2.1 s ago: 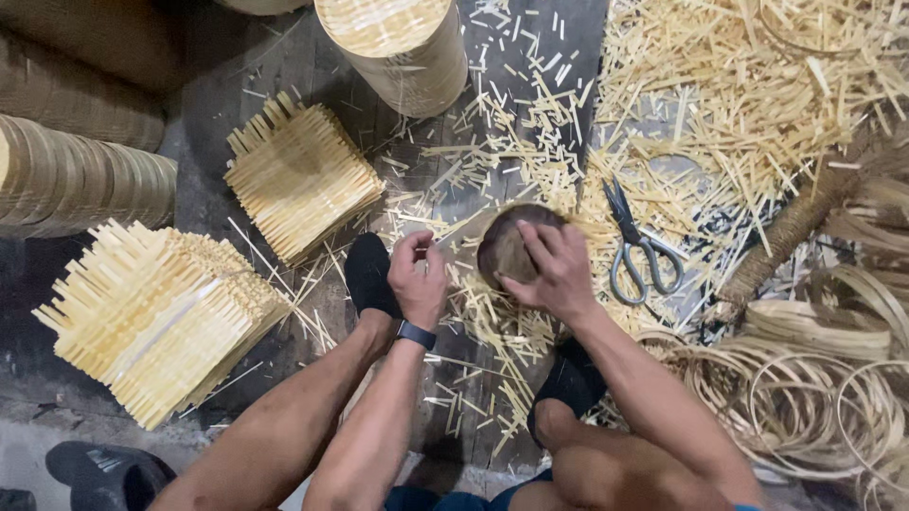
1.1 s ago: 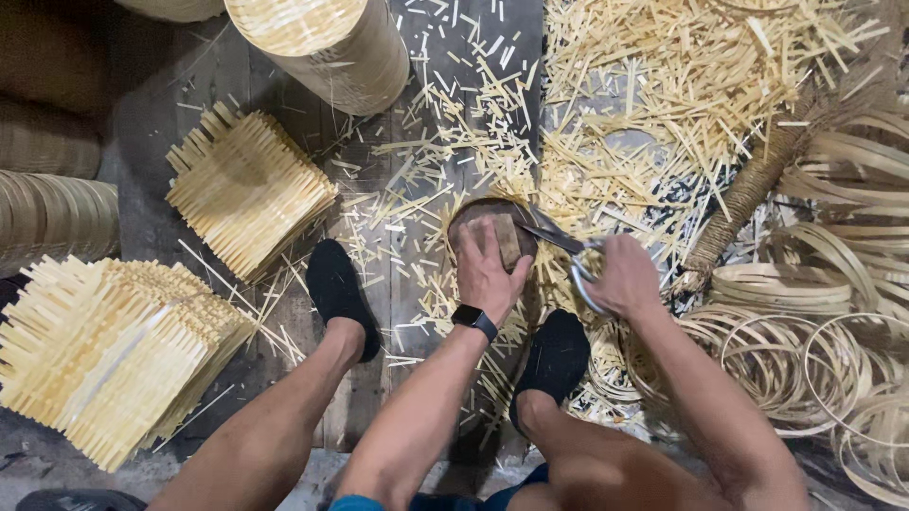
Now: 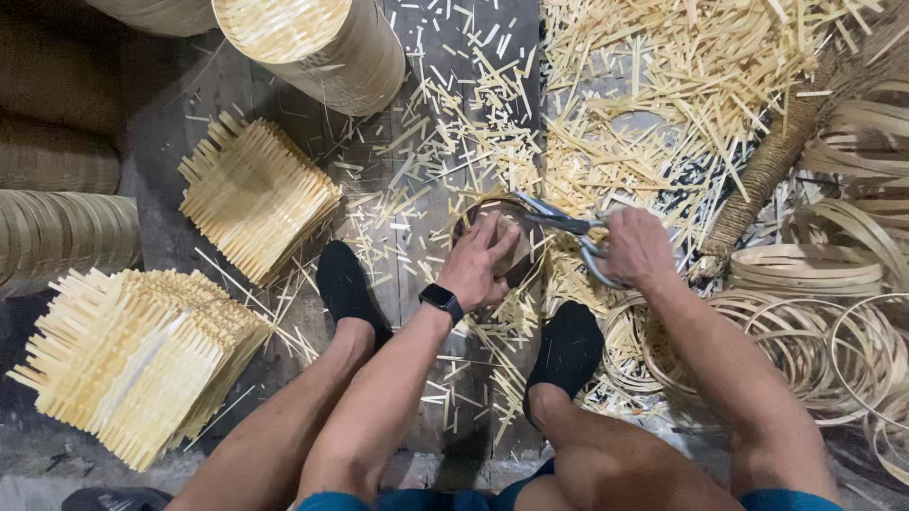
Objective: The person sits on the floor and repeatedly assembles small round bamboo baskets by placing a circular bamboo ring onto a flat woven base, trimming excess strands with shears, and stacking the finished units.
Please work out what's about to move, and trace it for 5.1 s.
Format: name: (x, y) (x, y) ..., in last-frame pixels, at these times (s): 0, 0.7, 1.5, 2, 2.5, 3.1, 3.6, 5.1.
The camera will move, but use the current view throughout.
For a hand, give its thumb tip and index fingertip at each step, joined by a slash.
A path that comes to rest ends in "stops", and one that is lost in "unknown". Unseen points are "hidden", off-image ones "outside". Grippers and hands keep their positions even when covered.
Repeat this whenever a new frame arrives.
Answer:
large metal shears: (575, 227) (572, 224) (573, 228) (568, 225) (550, 220) (585, 217) (635, 188) (635, 188)
round dark wooden mold with block handle: (498, 241) (492, 241) (490, 245) (491, 243) (489, 240) (493, 247) (505, 266) (504, 249)
small round bamboo basket: (498, 238) (492, 238) (490, 244) (491, 242) (489, 240) (493, 247) (505, 263) (502, 249)
left hand: (500, 287)/(515, 227) (517, 263)/(490, 218) (509, 277)/(483, 214) (499, 274)/(498, 212) (520, 265)/(498, 217) (498, 287)/(512, 236) (496, 223)/(493, 215) (474, 275)/(476, 273)
right hand: (591, 250)/(620, 243) (584, 239)/(611, 230) (594, 236)/(609, 231) (583, 243)/(611, 235) (563, 239)/(598, 220) (604, 231)/(617, 237) (544, 246)/(548, 241) (547, 268)/(552, 266)

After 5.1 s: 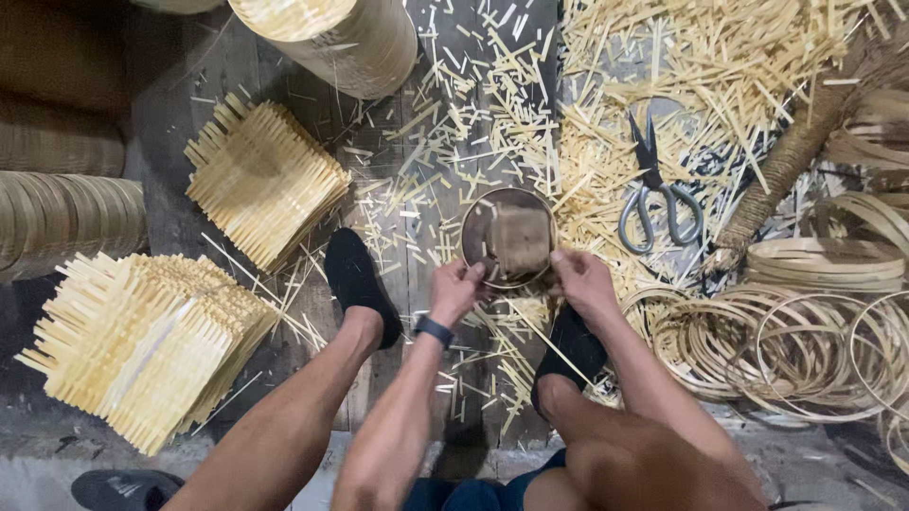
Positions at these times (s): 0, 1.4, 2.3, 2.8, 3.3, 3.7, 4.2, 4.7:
round dark wooden mold with block handle: (511, 238) (621, 233) (626, 225) (528, 216) (500, 228) (500, 228) hidden hidden
small round bamboo basket: (508, 238) (469, 97) outside outside stops
woven bamboo basket base: (261, 179) (261, 179) (261, 179) (261, 179) (250, 170) (318, 181) (507, 233) (514, 243)
left hand: (480, 263)/(483, 262) (451, 180)/(461, 171) (303, 41)/(317, 23) (467, 190)/(471, 207) (292, 211)/(280, 192) (354, 208)/(348, 217) (460, 260)/(444, 243) (456, 247)/(453, 243)
right hand: (555, 257)/(559, 256) (603, 237)/(650, 203) (609, 229)/(670, 191) (566, 204)/(539, 193) (553, 242)/(551, 243) (559, 243)/(552, 248) (548, 240)/(556, 229) (591, 246)/(612, 231)

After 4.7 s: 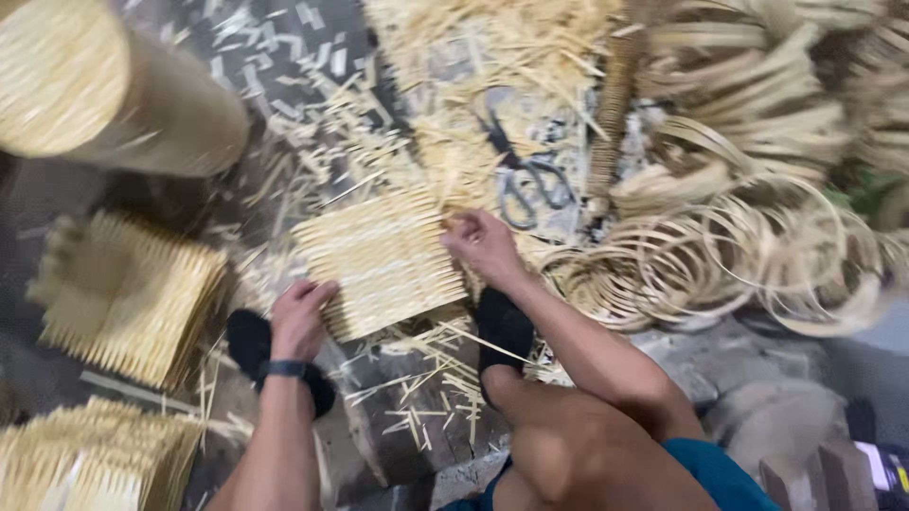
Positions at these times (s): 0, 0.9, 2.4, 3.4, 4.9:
woven bamboo basket base: (381, 261) (381, 255) (381, 255) (381, 255) (381, 224)
thin bamboo ring: hidden (566, 322) (354, 266) (382, 258) (371, 242)
left hand: (334, 286)/(331, 284) (436, 197)/(473, 212) (264, 245)/(284, 270) (336, 273)/(326, 270) (339, 205)/(344, 203)
right hand: (452, 235)/(465, 214) (549, 252)/(553, 242) (416, 234)/(416, 235) (426, 232)/(430, 226) (367, 283)/(352, 240)

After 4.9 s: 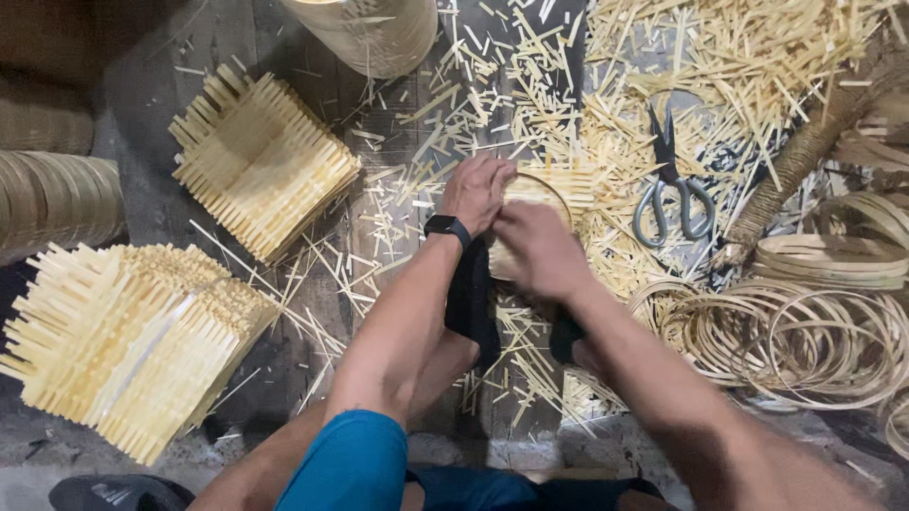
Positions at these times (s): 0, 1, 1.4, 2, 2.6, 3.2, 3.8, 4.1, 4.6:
large metal shears: (669, 177) (669, 177) (669, 177) (669, 177) (657, 205) (588, 276) (592, 234) (601, 232) (587, 217)
round dark wooden mold with block handle: hidden hidden hidden (528, 250) (531, 221) (520, 231) (521, 233) (523, 236) (527, 238)
woven bamboo basket base: (540, 206) (516, 238) (505, 235) (529, 245) (530, 214) (519, 227) (520, 230) (522, 233) (526, 234)
thin bamboo ring: (523, 220) (516, 238) (506, 235) (530, 248) (531, 216) (520, 229) (521, 231) stops
left hand: (507, 169)/(509, 169) (476, 206)/(464, 199) (461, 201)/(459, 209) (509, 300)/(522, 286) (543, 255)/(512, 193) (543, 255)/(495, 203) (546, 258)/(495, 208) (539, 265)/(502, 203) (527, 279)/(525, 204)
right hand: (501, 260)/(506, 211) (489, 180)/(521, 183) (497, 171)/(527, 187) (674, 265)/(684, 257) (643, 257)/(644, 237) (569, 288)/(584, 320) (604, 253)/(633, 247) (597, 250)/(619, 222) (611, 226)/(627, 223)

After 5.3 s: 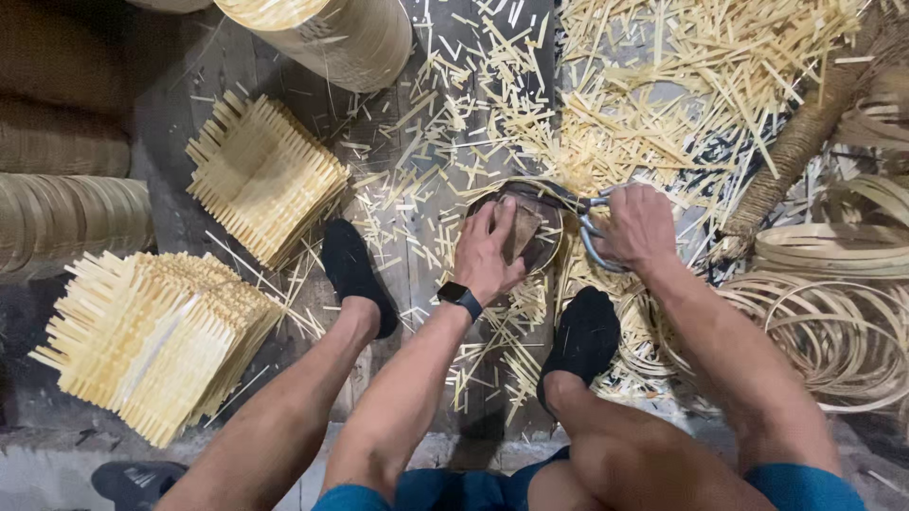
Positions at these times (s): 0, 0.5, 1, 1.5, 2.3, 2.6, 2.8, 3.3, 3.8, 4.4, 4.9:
large metal shears: (579, 209) (584, 214) (605, 207) (584, 211) (582, 226) (582, 219) (598, 219) (586, 214) (630, 184) (646, 185) (646, 185)
round dark wooden mold with block handle: (513, 230) (497, 236) (500, 228) (511, 230) (507, 224) (513, 232) (512, 232) (510, 235) (511, 241) (520, 259) (522, 257)
woven bamboo basket base: (513, 229) (497, 235) (500, 228) (512, 229) (508, 224) (514, 232) (514, 233) (511, 235) (512, 241) (519, 258) (521, 256)
thin bamboo ring: (513, 229) (497, 235) (500, 228) (512, 229) (508, 224) (514, 232) (514, 233) (511, 235) (512, 241) (519, 258) (521, 256)
left hand: (518, 266)/(511, 199) (509, 267)/(506, 205) (514, 266)/(497, 204) (533, 258)/(483, 202) (536, 253)/(483, 200) (536, 261)/(496, 199) (527, 269)/(506, 197) (513, 274)/(530, 207) (509, 273)/(532, 216) (505, 219)/(497, 212) (477, 250)/(472, 249)
right hand: (598, 222)/(632, 217) (604, 228)/(622, 214) (613, 215)/(635, 222) (596, 219)/(625, 207) (591, 248)/(617, 250) (588, 241)/(624, 224) (613, 235)/(639, 232) (599, 232)/(632, 225) (632, 211)/(666, 209) (562, 233)/(569, 236) (566, 266)/(565, 274)

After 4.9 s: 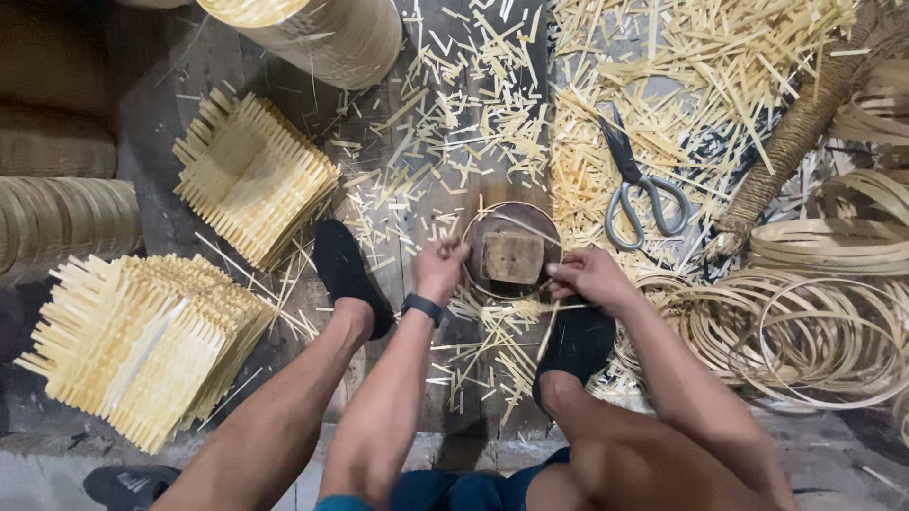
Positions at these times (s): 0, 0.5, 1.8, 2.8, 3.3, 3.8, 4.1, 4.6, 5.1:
round dark wooden mold with block handle: (511, 251) (510, 242) (596, 244) (582, 261) (562, 249) (494, 228) (493, 224) (493, 224) hidden
woven bamboo basket base: (511, 251) (509, 244) (484, 229) outside outside outside stops
thin bamboo ring: (511, 251) (509, 244) (484, 229) outside outside outside stops
woven bamboo basket base: (250, 176) (250, 176) (250, 176) (250, 176) (250, 176) (250, 176) (244, 164) (361, 191) (493, 234)
left hand: (467, 245)/(461, 245) (475, 264)/(479, 267) (437, 242)/(442, 238) (275, 29)/(290, 27) (272, 34)/outside (453, 219)/(446, 207) (280, 199)/(269, 186) (384, 223)/(385, 219) (452, 243)/(432, 228)
right hand: (555, 259)/(554, 268) (555, 265)/(554, 273) (620, 255)/(615, 225) (604, 266)/(608, 247) (584, 258)/(583, 231) (538, 220)/(530, 225) (559, 243)/(552, 249) (573, 223)/(554, 230) (543, 243)/(552, 239)

